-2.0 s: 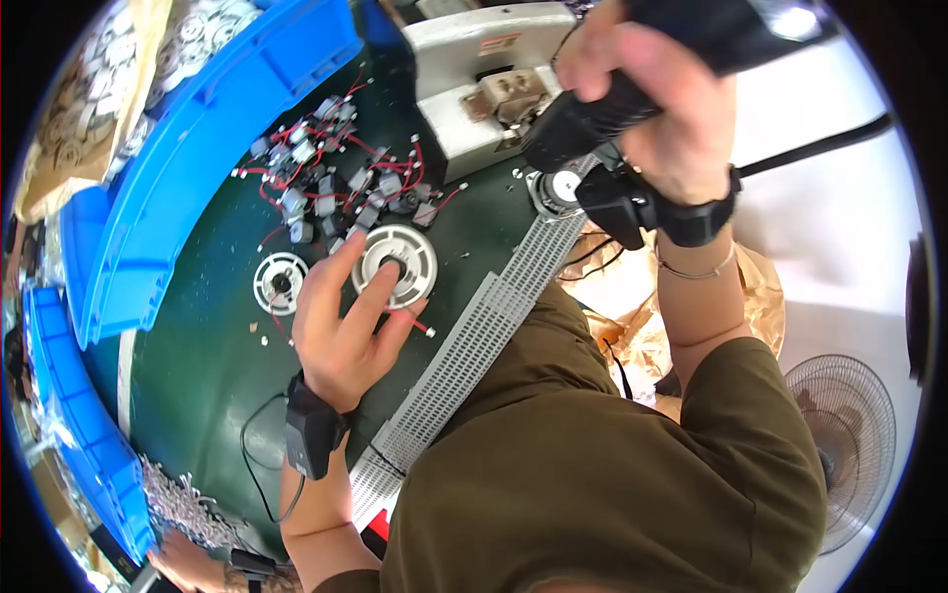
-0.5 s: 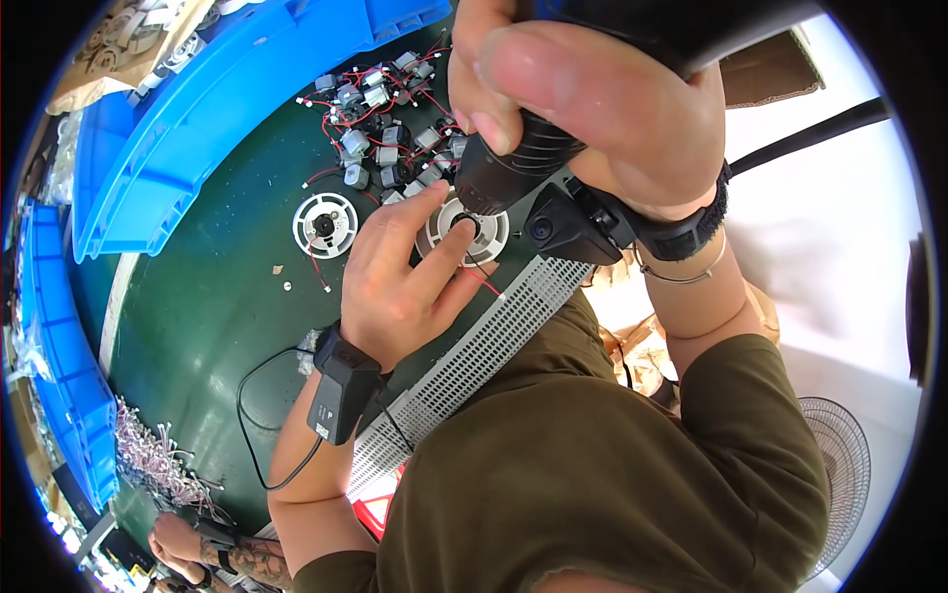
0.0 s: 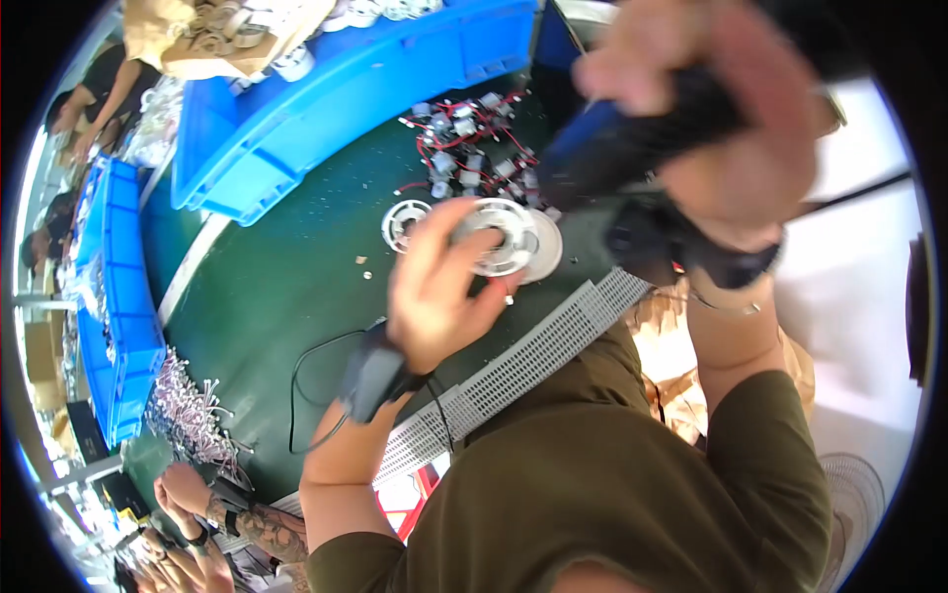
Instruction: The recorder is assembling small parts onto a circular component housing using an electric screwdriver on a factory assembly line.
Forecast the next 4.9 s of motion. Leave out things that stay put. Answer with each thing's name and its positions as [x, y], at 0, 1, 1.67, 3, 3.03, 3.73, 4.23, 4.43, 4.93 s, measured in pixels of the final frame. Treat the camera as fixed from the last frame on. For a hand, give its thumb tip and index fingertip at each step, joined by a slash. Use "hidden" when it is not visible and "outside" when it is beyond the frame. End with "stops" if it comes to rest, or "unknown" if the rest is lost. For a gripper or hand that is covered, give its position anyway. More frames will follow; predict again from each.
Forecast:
black electric screwdriver: [674, 111] [669, 55] [651, 135] [604, 151] [602, 149] [599, 148] [613, 140] [609, 142] [613, 150]
white round housing with motor: [496, 237] [192, 310] hidden hidden hidden hidden hidden hidden hidden
white round housing: [406, 225] [406, 225] [524, 241] [532, 243] stops
small motor with red wires: [409, 227] [409, 227] [523, 238] [532, 239] stops
left hand: [489, 265]/[476, 233] [413, 271]/[399, 201] [531, 271]/[519, 201] [534, 269]/[520, 212] stops

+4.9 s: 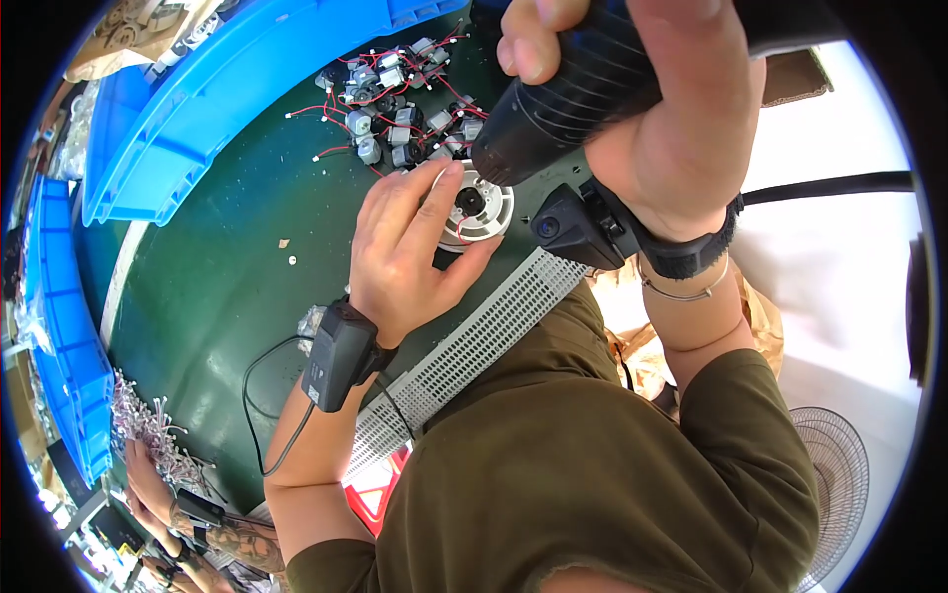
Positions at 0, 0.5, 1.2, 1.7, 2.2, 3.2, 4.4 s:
black electric screwdriver: [585, 82] [582, 88] [592, 39] [645, 67] [688, 95] [683, 66] hidden
small motor with red wires: [470, 200] [472, 201] [479, 206] [544, 209] [599, 215] [669, 359] hidden
left hand: [477, 236]/[459, 170] [477, 233]/[458, 168] [469, 231]/[457, 167] [461, 193]/[464, 184] [389, 142]/[383, 139] [603, 366]/[618, 354] [470, 237]/[459, 180]
right hand: outside outside outside [698, 22]/outside [674, 84]/outside [739, 91]/[722, 58] unknown

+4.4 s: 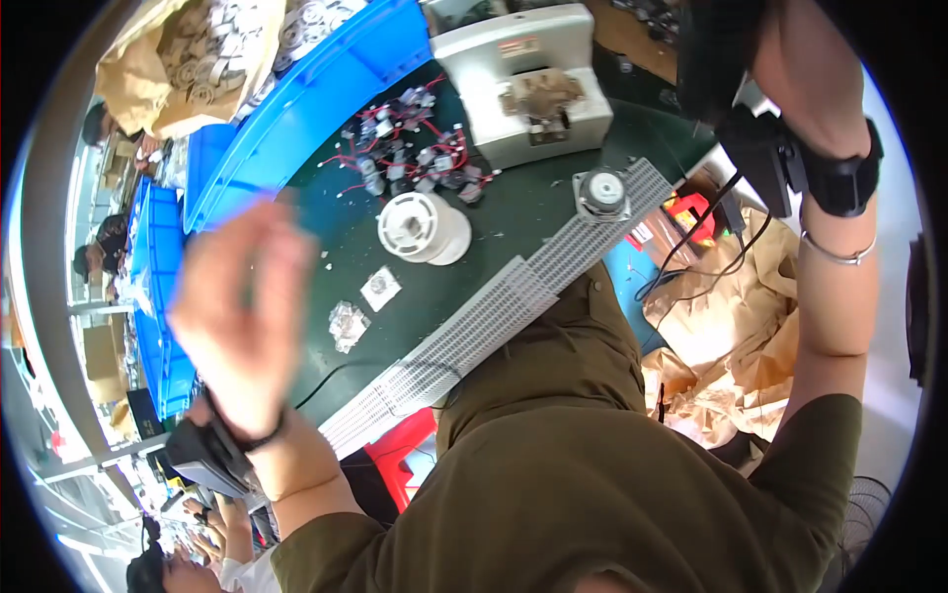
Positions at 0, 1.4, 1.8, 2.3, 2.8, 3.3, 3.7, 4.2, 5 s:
black electric screwdriver: hidden [556, 79] [576, 91] outside outside [594, 30] [595, 43] [598, 46] [551, 69]
small motor with red wires: hidden [365, 228] [401, 236] hidden hidden hidden [403, 231] stops
left hand: [321, 258]/[309, 227] [358, 237]/[375, 226] [377, 236]/[374, 220] [396, 237]/[401, 224] [403, 233]/[400, 225] [411, 254]/[408, 230] [422, 271]/[406, 234] [424, 269]/[409, 233] [444, 260]/[419, 230]

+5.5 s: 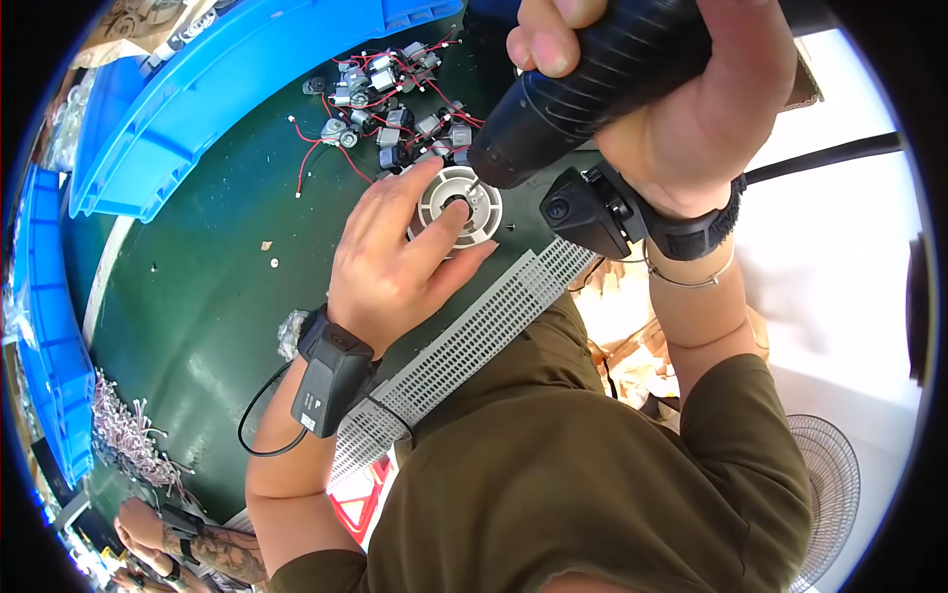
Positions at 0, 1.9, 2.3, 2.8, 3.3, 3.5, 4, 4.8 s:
black electric screwdriver: [600, 74] hidden hidden hidden hidden hidden hidden [708, 56]
white round housing: [458, 208] [130, 315] stops
white round housing: hidden hidden hidden outside [467, 151] [504, 207] [479, 213] [509, 191]
small motor with red wires: [458, 209] [127, 317] stops
small motor with red wires: hidden [358, 102] [434, 89] [489, 74] [502, 98] [491, 165] [454, 211] [435, 216]
left hand: [472, 247]/[455, 211] [285, 78]/[294, 69] [191, 47]/[194, 26] [224, 40]/[222, 6] [443, 257]/[381, 134] [471, 251]/[440, 167] [474, 244]/[434, 169] [443, 254]/[437, 212]

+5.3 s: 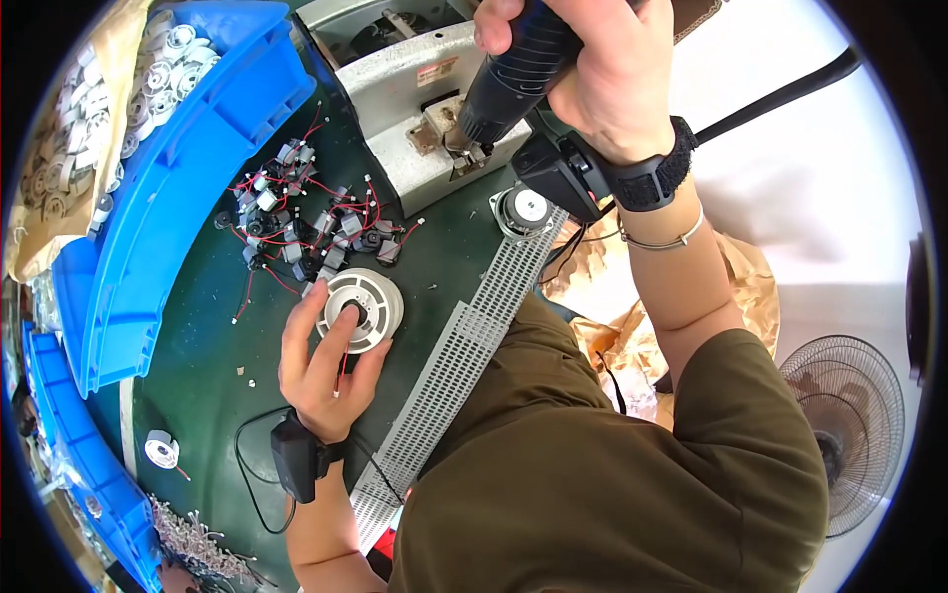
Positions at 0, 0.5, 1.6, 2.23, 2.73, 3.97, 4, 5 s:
black electric screwdriver: [526, 59] [572, 86] [336, 206] [242, 153] [170, 130] stops
white round housing: [357, 310] [361, 305] [367, 303] [182, 376] [165, 410] stops
white round housing: hidden hidden hidden hidden hidden [85, 276] [108, 301] [360, 304]
small motor with red wires: [354, 313] [360, 305] [370, 299] [179, 379] hidden [162, 415] stops
small motor with red wires: hidden hidden hidden hidden hidden [302, 190] [310, 188] [360, 302]
left hand: [375, 338]/[349, 309] [385, 332]/[357, 306] [395, 331]/[368, 306] [195, 375]/[174, 368] [230, 264]/[230, 285] [94, 300]/[75, 236] [112, 339]/[78, 268] [393, 326]/[331, 269]
right hand: outside outside [155, 234]/[147, 124] unknown

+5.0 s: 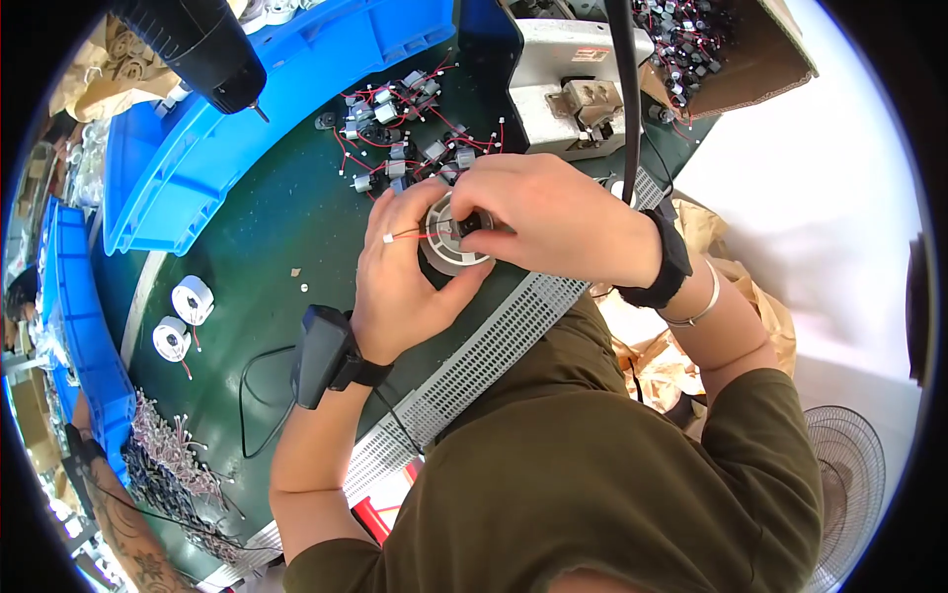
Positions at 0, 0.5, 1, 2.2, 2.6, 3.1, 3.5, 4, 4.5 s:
black electric screwdriver: [195, 42] outside [665, 65] [551, 106] [552, 100] [572, 108] [579, 107] [570, 134] [587, 55]
white round housing: [458, 233] [469, 229] [448, 236] [463, 231] [465, 229] [467, 230] [467, 230] [471, 231] [409, 217]
small motor with red wires: [467, 227] [469, 227] [445, 235] [462, 231] [464, 229] [464, 230] [464, 229] [469, 231] [404, 219]
left hand: [478, 265]/[444, 190] [474, 285]/[462, 230] [457, 277]/[453, 233] [469, 264]/[463, 231] [473, 262]/[465, 230] [474, 263]/[465, 231] [475, 263]/[467, 230] [479, 265]/[470, 231] [429, 253]/[405, 219]

